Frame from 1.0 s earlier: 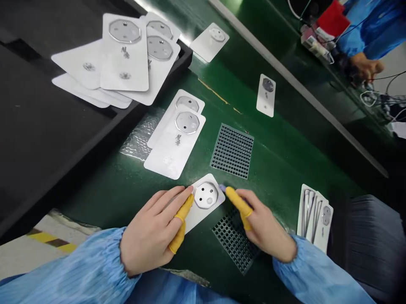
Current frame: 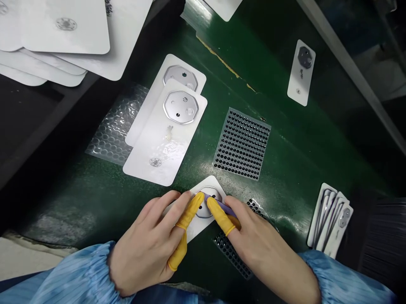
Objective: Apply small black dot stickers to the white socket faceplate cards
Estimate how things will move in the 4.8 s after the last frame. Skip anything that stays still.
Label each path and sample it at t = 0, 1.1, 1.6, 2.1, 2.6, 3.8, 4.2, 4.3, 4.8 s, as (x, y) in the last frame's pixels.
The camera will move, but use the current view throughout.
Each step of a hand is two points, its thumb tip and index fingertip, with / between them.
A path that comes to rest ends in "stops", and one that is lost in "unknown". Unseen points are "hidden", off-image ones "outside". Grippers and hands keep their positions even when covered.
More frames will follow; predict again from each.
purple tweezers: (224, 207) (232, 216) (227, 215) (223, 212) (219, 201) hidden (306, 190) stops
white faceplate card: (192, 220) (192, 218) (195, 218) (192, 218) (191, 217) (197, 196) (187, 214) (187, 212) (201, 273)
left hand: (183, 234)/(177, 230) (181, 231)/(179, 231) (183, 235)/(185, 224) (186, 234)/(191, 220) (182, 232)/(179, 227) (188, 204)/(190, 184) (193, 216)/(198, 198) (189, 221)/(197, 204) (209, 260)/(214, 215)
right hand: (233, 224)/(213, 205) (236, 225)/(217, 215) (229, 219)/(215, 204) (226, 221)/(215, 214) (221, 226)/(217, 223) unknown

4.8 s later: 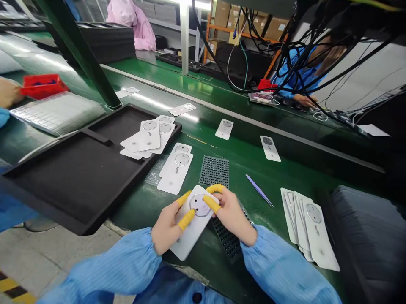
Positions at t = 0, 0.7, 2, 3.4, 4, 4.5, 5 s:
white faceplate card: (192, 222) (262, 296) outside (261, 289) (251, 271) (224, 214) (214, 184)
white faceplate card: (270, 148) (270, 148) (270, 148) (270, 148) (270, 148) (298, 158) (301, 159)
left hand: (195, 212)/(198, 197) (270, 280)/(267, 265) (294, 257)/(288, 257) (276, 243)/(271, 239) (285, 248)/(282, 252) (247, 200)/(243, 200) (237, 163)/(233, 154)
right hand: (205, 197)/(206, 193) (265, 251)/(257, 224) (273, 218)/(258, 207) (382, 302)/(311, 222) (293, 254)/(273, 206) (295, 157)/(300, 150) (302, 158)/(303, 157)

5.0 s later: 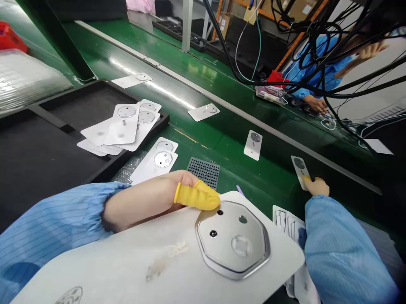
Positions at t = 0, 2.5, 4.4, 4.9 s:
white faceplate card: (165, 262) outside (271, 277) (309, 268)
white faceplate card: (301, 172) (162, 165) stops
left hand: (218, 209)/(215, 193) outside/(198, 230) (212, 243)/(215, 228) unknown
right hand: (303, 174)/(304, 172) (199, 182)/(191, 171) (291, 266)/(285, 231) (301, 214)/(308, 205)

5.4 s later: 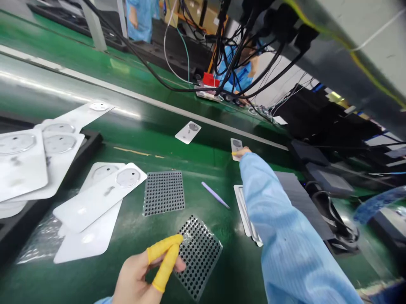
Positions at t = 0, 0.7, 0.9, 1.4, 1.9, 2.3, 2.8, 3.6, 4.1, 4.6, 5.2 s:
clear sheet of black dot stickers: (197, 256) (191, 260) (193, 249) (192, 282) (194, 280) (193, 276) (193, 279) (203, 253) (203, 253) (196, 275) (187, 268)
white faceplate card: (237, 149) (102, 256) (123, 286) outside outside (169, 303) outside (168, 298) (182, 294) (103, 287) (167, 299)
left hand: (178, 251)/(181, 256) (119, 255)/(102, 227) (134, 274)/(134, 253) (192, 285)/(189, 280) (187, 291)/(187, 303) (183, 285)/(190, 284) (148, 297)/(114, 249) unknown
right hand: (236, 145)/(239, 145) (191, 276)/(188, 252) (200, 260)/(195, 252) (202, 281)/(195, 275) (204, 287)/(186, 279) (191, 272)/(185, 268) (201, 257)/(197, 257) outside/(186, 300) (198, 300)/(189, 270) (205, 256)/(186, 261) (193, 268)/(183, 266)

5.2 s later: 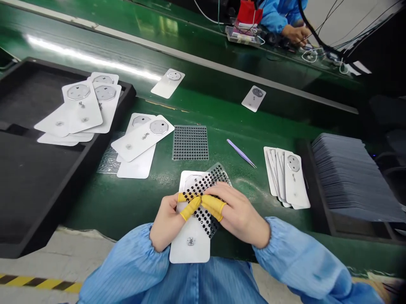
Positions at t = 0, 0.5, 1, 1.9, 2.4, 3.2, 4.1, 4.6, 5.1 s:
clear sheet of black dot stickers: (207, 199) (208, 193) (206, 195) (219, 176) (219, 176) (219, 176) (219, 176) (219, 176) (208, 195)
white faceplate card: (191, 217) (190, 212) (194, 211) (203, 209) (209, 210) (222, 227) (296, 177) stops
white faceplate card: (254, 98) (254, 98) (254, 98) (254, 98) (254, 98) (254, 98) (284, 101) (272, 95) (251, 127)
right hand: (212, 201)/(204, 196) (209, 206)/(200, 197) (215, 195)/(207, 192) (207, 240)/(207, 204) (214, 236)/(214, 209) (224, 200)/(247, 169) (282, 111)/(286, 109) (266, 100)/(266, 101) (221, 186)/(223, 177)

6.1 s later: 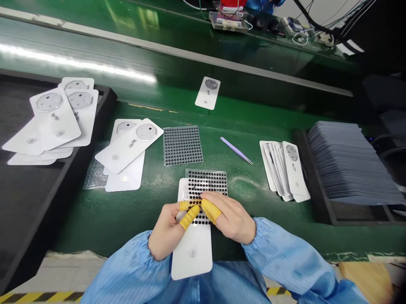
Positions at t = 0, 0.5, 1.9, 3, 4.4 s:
clear sheet of black dot stickers: (207, 196) (203, 198) (196, 184) (196, 184) (198, 196)
white faceplate card: (192, 230) (175, 228) (174, 225) hidden (184, 233)
left hand: (205, 213)/(206, 216) (192, 211)/(196, 210) (184, 227)/(165, 191) unknown
right hand: (211, 210)/(200, 201) (202, 208)/(198, 204) (204, 213)/(192, 200) (209, 208)/(209, 184) (209, 214)/(198, 209)

